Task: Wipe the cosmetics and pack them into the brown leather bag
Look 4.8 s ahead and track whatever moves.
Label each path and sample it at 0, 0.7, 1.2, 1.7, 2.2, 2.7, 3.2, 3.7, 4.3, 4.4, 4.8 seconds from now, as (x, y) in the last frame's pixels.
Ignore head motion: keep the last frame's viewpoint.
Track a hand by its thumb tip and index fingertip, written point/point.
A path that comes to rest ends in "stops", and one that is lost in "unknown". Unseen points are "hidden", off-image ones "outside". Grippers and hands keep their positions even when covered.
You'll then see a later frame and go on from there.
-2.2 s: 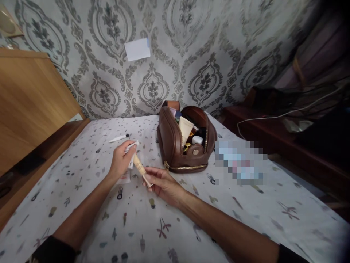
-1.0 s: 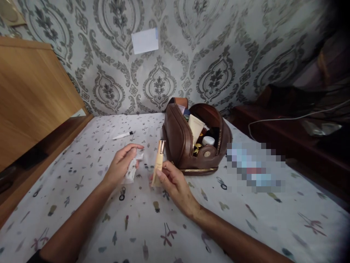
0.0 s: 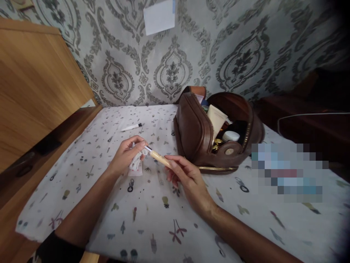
slim beige tube with metallic cap: (160, 159) (159, 157) (158, 158) (158, 158) (163, 162) (163, 160) (162, 161) (162, 162) (170, 160) (175, 163) (173, 167)
crumpled white wipe: (137, 156) (137, 156) (137, 155) (137, 154) (138, 157) (138, 157) (137, 159) (137, 159) (138, 161) (140, 166) (149, 153)
left hand: (148, 141)/(146, 146) (146, 140)/(145, 144) (144, 139)/(144, 143) (145, 139)/(144, 144) (147, 144)/(149, 145) (146, 144)/(149, 140) (147, 145)/(148, 143) (147, 146)/(146, 149) (150, 146)/(148, 149) (153, 150)/(150, 153) (153, 148)/(155, 147)
right hand: (170, 160)/(164, 158) (169, 161)/(166, 158) (168, 161)/(166, 162) (166, 164)/(166, 160) (171, 160)/(166, 160) (166, 165)/(170, 167) (166, 166)/(170, 167) (166, 165)/(170, 168) (167, 166)/(165, 154) (168, 165)/(164, 154) (164, 167)/(163, 169)

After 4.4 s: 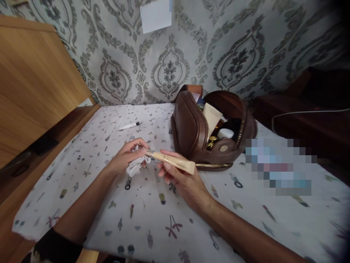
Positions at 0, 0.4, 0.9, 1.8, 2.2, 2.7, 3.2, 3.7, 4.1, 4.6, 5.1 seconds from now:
slim beige tube with metallic cap: (171, 160) (169, 164) (174, 158) (169, 146) (156, 157) (160, 158) (149, 157) (151, 147) (149, 149) (150, 149) (150, 154)
crumpled white wipe: (137, 164) (145, 151) (149, 167) (155, 161) (140, 145) (153, 163) (136, 151) (147, 161) (145, 161) (146, 162) (144, 164)
left hand: (149, 147)/(147, 150) (150, 146)/(152, 145) (157, 176)/(159, 171) (160, 164)/(160, 152) (145, 141)/(138, 138) (162, 161)/(159, 153) (147, 143)/(142, 139) (153, 152)/(155, 146) (153, 151)/(153, 149) (156, 152)/(154, 150) (156, 152)/(152, 152)
right hand: (164, 162)/(160, 152) (160, 163)/(159, 166) (165, 158)/(166, 161) (161, 164)/(167, 162) (154, 176)/(164, 181) (163, 175)/(170, 179) (152, 179)/(159, 175) (160, 166)/(157, 167) (157, 170)/(159, 172) (156, 171)/(163, 170) (158, 172)/(161, 174)

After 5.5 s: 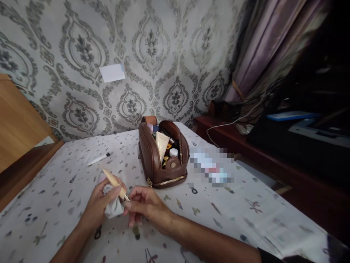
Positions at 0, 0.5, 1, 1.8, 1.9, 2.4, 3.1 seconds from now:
slim beige tube with metallic cap: (116, 186) (168, 123) (163, 130) (165, 134) stops
slim white tube with black cap: (98, 159) (98, 159) (98, 159) (98, 159) (98, 159) (103, 160) (122, 187)
crumpled white wipe: (113, 203) (116, 204) (118, 205) (95, 176) (89, 166) (99, 165) (123, 186)
left hand: (122, 187)/(120, 185) (126, 186)/(127, 188) (127, 190)/(129, 190) (99, 162)/(101, 165) (92, 156)/(94, 157) (100, 164)/(101, 160) (125, 187)/(123, 189)
right hand: (123, 204)/(129, 203) (176, 131)/(178, 133) (172, 132)/(170, 131) (148, 162)/(159, 171) (136, 189)/(150, 195) (123, 196)/(133, 203) (130, 183)/(131, 183)

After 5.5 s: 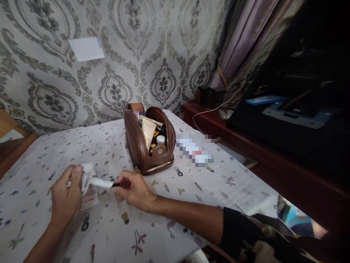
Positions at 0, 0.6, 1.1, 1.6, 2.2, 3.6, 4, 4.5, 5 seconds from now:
slim white tube with black cap: (101, 183) (105, 187) (90, 185) (97, 174) (91, 179) (111, 163) (103, 170) (94, 181) (91, 179)
crumpled white wipe: (85, 178) (103, 189) (98, 183) (93, 178) (96, 188) (111, 182) (109, 184) (93, 177) (98, 183)
left hand: (80, 168)/(78, 183) (99, 178)/(98, 185) unknown
right hand: (104, 193)/(117, 188) (111, 182)/(119, 182) (109, 184)/(119, 184) (108, 185)/(117, 185) (105, 189)/(115, 191) (109, 181)/(115, 181) (112, 190)/(118, 195) (106, 198)/(115, 187) (106, 187)/(108, 198)

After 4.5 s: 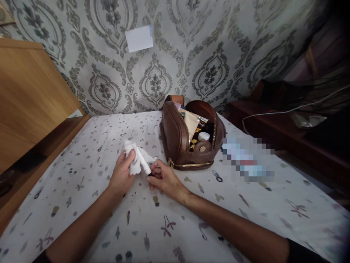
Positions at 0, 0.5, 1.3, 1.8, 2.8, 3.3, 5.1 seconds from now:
slim white tube with black cap: (143, 161) (142, 158) (140, 156) (149, 150) (163, 157) (192, 95) (189, 109)
crumpled white wipe: (135, 158) (139, 163) (136, 160) (141, 165) (148, 180) (150, 182) (137, 162)
left hand: (135, 149)/(134, 151) (140, 152)/(145, 151) (139, 153)/(144, 154) (147, 159)/(145, 167) (153, 175)/(152, 176) (158, 178)/(158, 177) (143, 158)/(143, 158)
right hand: (143, 178)/(151, 172) (147, 169)/(145, 179) (147, 171)/(146, 179) (153, 161)/(150, 160) (160, 163)/(159, 167) (194, 98)/(195, 98) (196, 111)/(189, 110)

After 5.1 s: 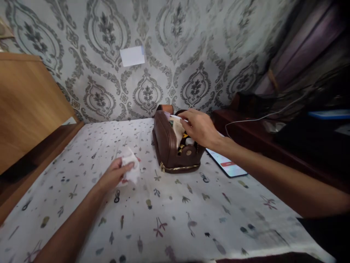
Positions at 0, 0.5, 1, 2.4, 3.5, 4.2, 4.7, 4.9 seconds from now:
pink and white tube: (123, 170) (123, 170) (125, 174) (145, 172) (151, 179) (161, 174) (160, 173) (155, 171)
crumpled white wipe: (130, 167) (125, 158) (122, 155) (128, 154) (130, 157) (137, 162) (140, 164) (146, 167)
left hand: (136, 162)/(136, 163) (124, 165)/(124, 159) (128, 160)/(125, 159) (132, 155)/(131, 153) (134, 156)/(133, 155) (139, 161)/(139, 158) (140, 163)/(139, 155) (144, 169)/(146, 157)
right hand: (182, 120)/(177, 118) (134, 179)/(127, 174) (131, 182)/(129, 171) (137, 181)/(128, 179) (125, 199)/(132, 173) (136, 184)/(138, 184) (144, 168)/(138, 165) (146, 158)/(141, 163)

